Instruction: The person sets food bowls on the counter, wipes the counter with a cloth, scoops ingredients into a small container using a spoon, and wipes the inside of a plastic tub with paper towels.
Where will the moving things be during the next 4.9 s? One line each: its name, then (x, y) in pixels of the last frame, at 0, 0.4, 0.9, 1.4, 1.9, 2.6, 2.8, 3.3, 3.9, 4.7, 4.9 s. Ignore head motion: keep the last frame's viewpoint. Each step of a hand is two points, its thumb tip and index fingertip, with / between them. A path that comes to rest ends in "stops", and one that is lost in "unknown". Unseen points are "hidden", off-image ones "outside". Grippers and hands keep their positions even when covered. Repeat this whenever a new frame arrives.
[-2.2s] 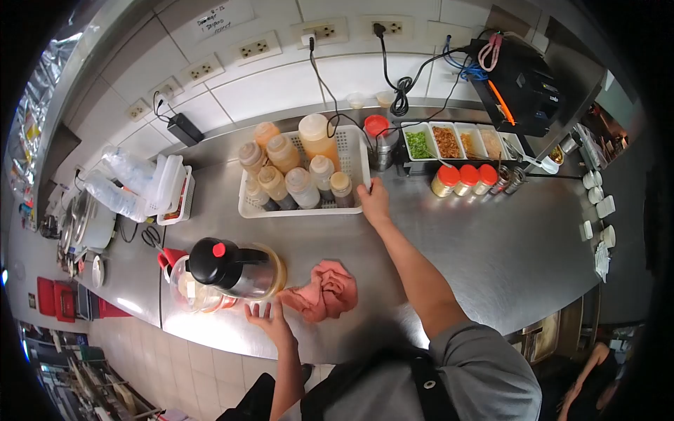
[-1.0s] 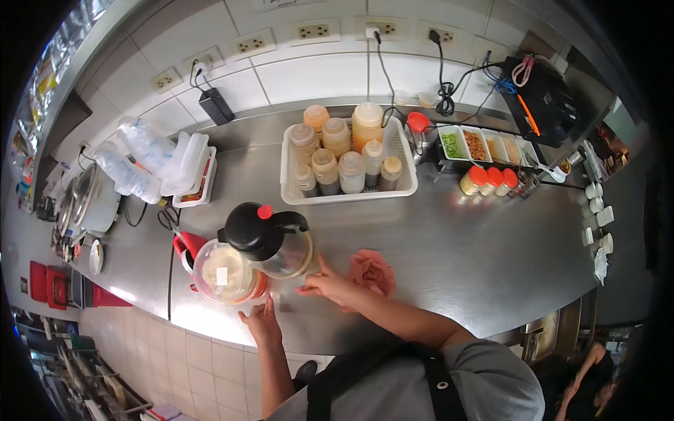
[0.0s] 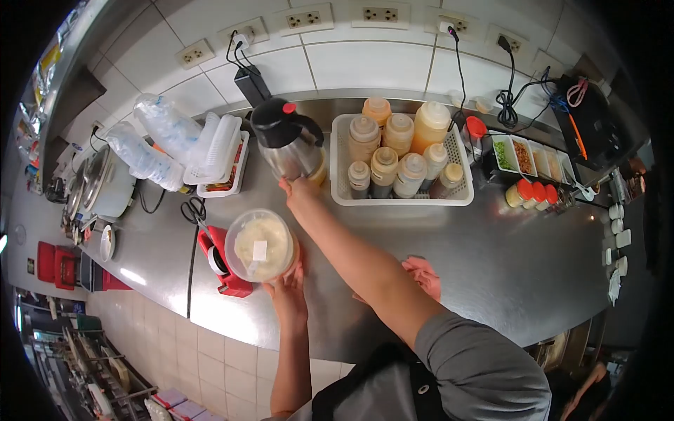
steel thermos jug with yellow tub base: (290, 142) (303, 119) stops
stacked round clear and orange food tubs: (262, 246) (257, 180) (258, 137) (261, 145) stops
pink cloth: (419, 279) (419, 279) (407, 289) (415, 286) (402, 263) (567, 341) (579, 333) (578, 279) (498, 249) (328, 391) (373, 305)
left hand: (278, 274)/(262, 268) (270, 198)/(253, 194) (269, 149)/(265, 147) (313, 220)/(312, 212) (362, 292)/(369, 287) (421, 299)/(424, 295) (455, 289)/(457, 285) (477, 316)/(481, 313) (462, 341)/(465, 336) (414, 379)/(421, 370) (411, 383)/(420, 374)
right hand: (296, 179)/(301, 176) (305, 176)/(306, 168) (404, 310)/(401, 303) (377, 306)/(371, 298) (396, 281)/(401, 257) (571, 326)/(567, 325) (593, 320)/(586, 317) (585, 270)/(590, 269) (502, 257)/(501, 245) (329, 398)/(324, 397) (380, 324)/(368, 317)

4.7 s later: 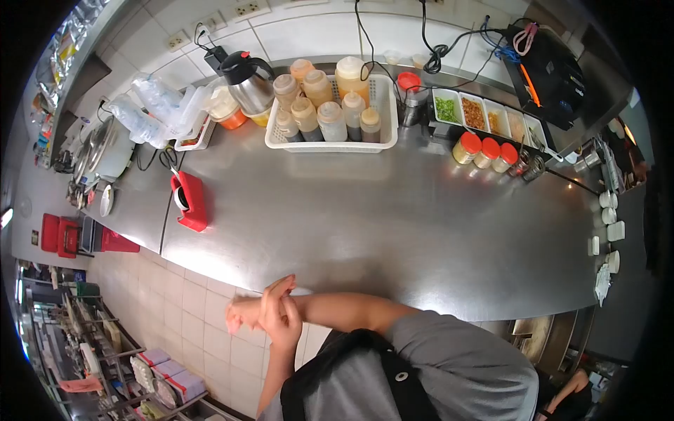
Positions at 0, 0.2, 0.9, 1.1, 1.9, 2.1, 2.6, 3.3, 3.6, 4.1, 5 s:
pink cloth: (242, 314) (288, 234) (369, 267) (388, 174) (426, 252) (479, 278) (464, 253) (365, 214) (498, 188) (572, 271) (584, 252)
red tape dispenser: (189, 201) (189, 201) (189, 201) (189, 201) (187, 199) (188, 196) (243, 166) (268, 159) stops
left hand: (283, 290)/(288, 281) (282, 296)/(290, 287) (355, 289)/(366, 281) (312, 320)/(318, 311) (199, 217)/(176, 221) (198, 209)/(181, 214) (250, 186)/(232, 181) (280, 191)/(245, 183) (311, 267)/(286, 256) (386, 270)/(371, 249) (482, 273)/(483, 254)
right hand: (242, 320)/(239, 320) (290, 251)/(277, 241) (380, 273)/(372, 261) (377, 181)/(380, 163) (412, 271)/(417, 250) (468, 290)/(478, 272) (452, 259)/(462, 247) (360, 231)/(354, 220) (495, 194)/(494, 183) (571, 267)/(578, 261) (583, 248)/(590, 242)

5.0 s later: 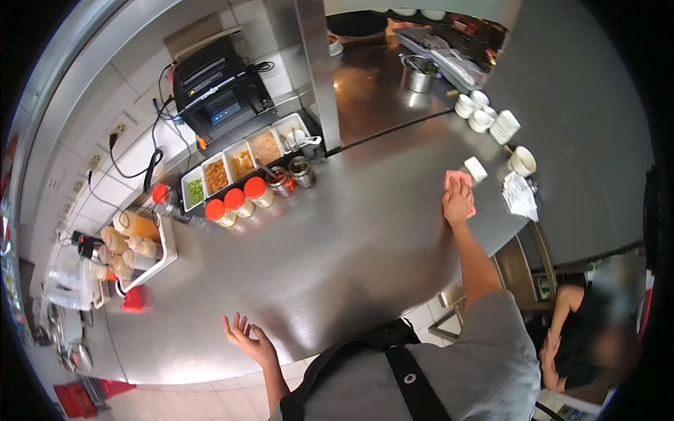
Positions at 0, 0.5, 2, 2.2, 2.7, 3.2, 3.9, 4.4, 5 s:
pink cloth: (458, 191) (353, 204) (311, 256) stops
left hand: (251, 328)/(234, 316) (249, 334)/(235, 322) (281, 357)/(239, 353) stops
right hand: (448, 192)/(455, 177) (351, 219)/(338, 208) (248, 151)/(251, 150) (254, 152)/(258, 150) (242, 145)/(251, 145) (227, 166)/(232, 162) (231, 152)/(237, 154) (229, 131)/(235, 128) (241, 138)/(249, 133)

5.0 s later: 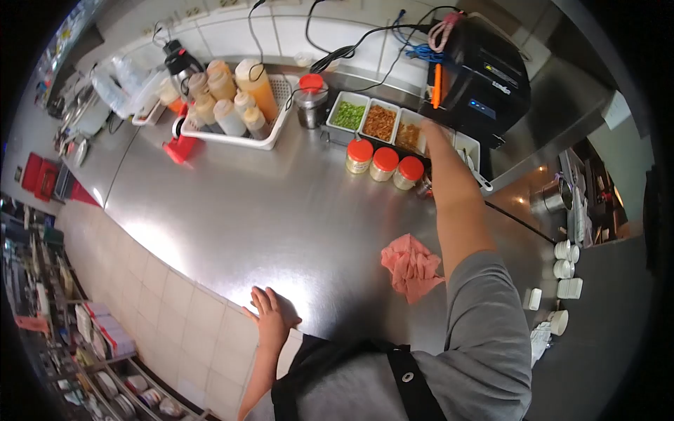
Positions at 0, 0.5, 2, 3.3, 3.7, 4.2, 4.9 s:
small white rectangular container of fried garlic: (411, 133) (411, 133) (416, 130) (339, 268) (339, 269) (329, 276) (299, 292)
short metal spoon: hidden hidden hidden (341, 280) (345, 293) (328, 300) (290, 306)
right hand: (420, 112)/(427, 114) (425, 109)/(434, 108) (427, 124)/(431, 121) (358, 278)/(350, 274) (360, 298)/(356, 294) (348, 300)/(345, 298) (299, 306)/(295, 304)

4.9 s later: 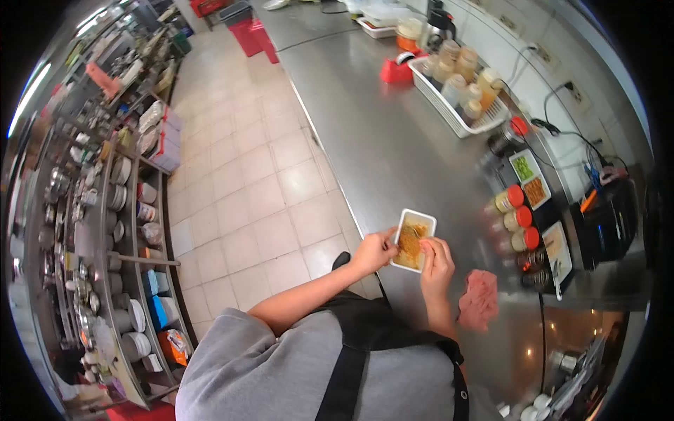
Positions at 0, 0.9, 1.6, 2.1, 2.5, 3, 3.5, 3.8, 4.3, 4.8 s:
small white rectangular container of fried garlic: (413, 240) (244, 149) (163, 121) (142, 112) (146, 84) (142, 80) (134, 76) (133, 77) (126, 86) (110, 102)
short metal spoon: (418, 239) (247, 147) (161, 116) (132, 97) (132, 81) (136, 87) (132, 80) (131, 79) (127, 87) (112, 101)
left hand: (393, 248)/(397, 228) (235, 161)/(232, 164) (159, 128)/(162, 131) (139, 113)/(138, 119) (142, 87)/(143, 89) (139, 81)/(138, 86) (132, 78)/(131, 81) (131, 77)/(129, 82) (124, 86)/(123, 92) (110, 99)/(110, 106)
right hand: (426, 245)/(423, 241) (259, 144)/(258, 144) (166, 107)/(166, 112) (131, 96)/(133, 98) (130, 82)/(132, 83) (128, 75)/(127, 77) (128, 37)/(128, 36) (126, 39)/(125, 38) (117, 48)/(117, 46) (98, 114)/(94, 115)

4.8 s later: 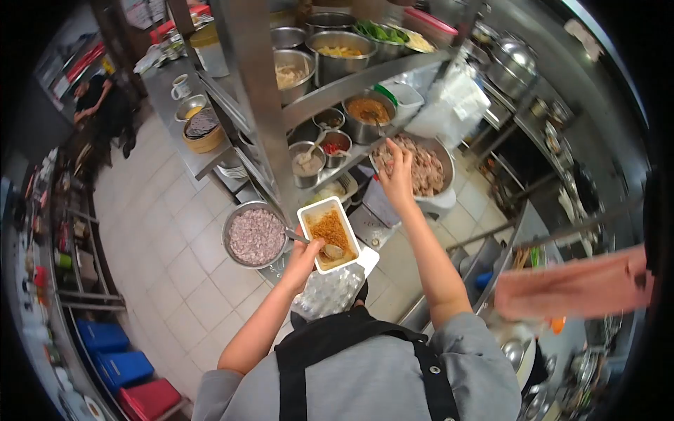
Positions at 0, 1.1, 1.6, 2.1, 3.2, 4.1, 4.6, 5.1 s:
small white rectangular container of fried garlic: (329, 235) (366, 138) (359, 118) (359, 116) (346, 116) (365, 111) (350, 114) (348, 115)
short metal spoon: (314, 244) (358, 138) (353, 122) hidden hidden hidden hidden hidden
metal serving spoon: hidden (389, 113) (395, 110) (411, 92) (386, 119) (401, 95) (392, 96) (388, 114)
left hand: (320, 243)/(309, 221) (366, 145)/(341, 143) (362, 120)/(330, 125) (363, 112)/(327, 124) (345, 110)/(312, 123) (367, 106)/(332, 118) (349, 107)/(316, 124) (347, 107)/(314, 118)
right hand: (385, 165)/(389, 144) (409, 108)/(401, 110) (420, 108)/(412, 108) (436, 90)/(428, 91) (409, 111)/(401, 113) (426, 94)/(418, 96) (407, 94)/(401, 96) (412, 104)/(404, 107)

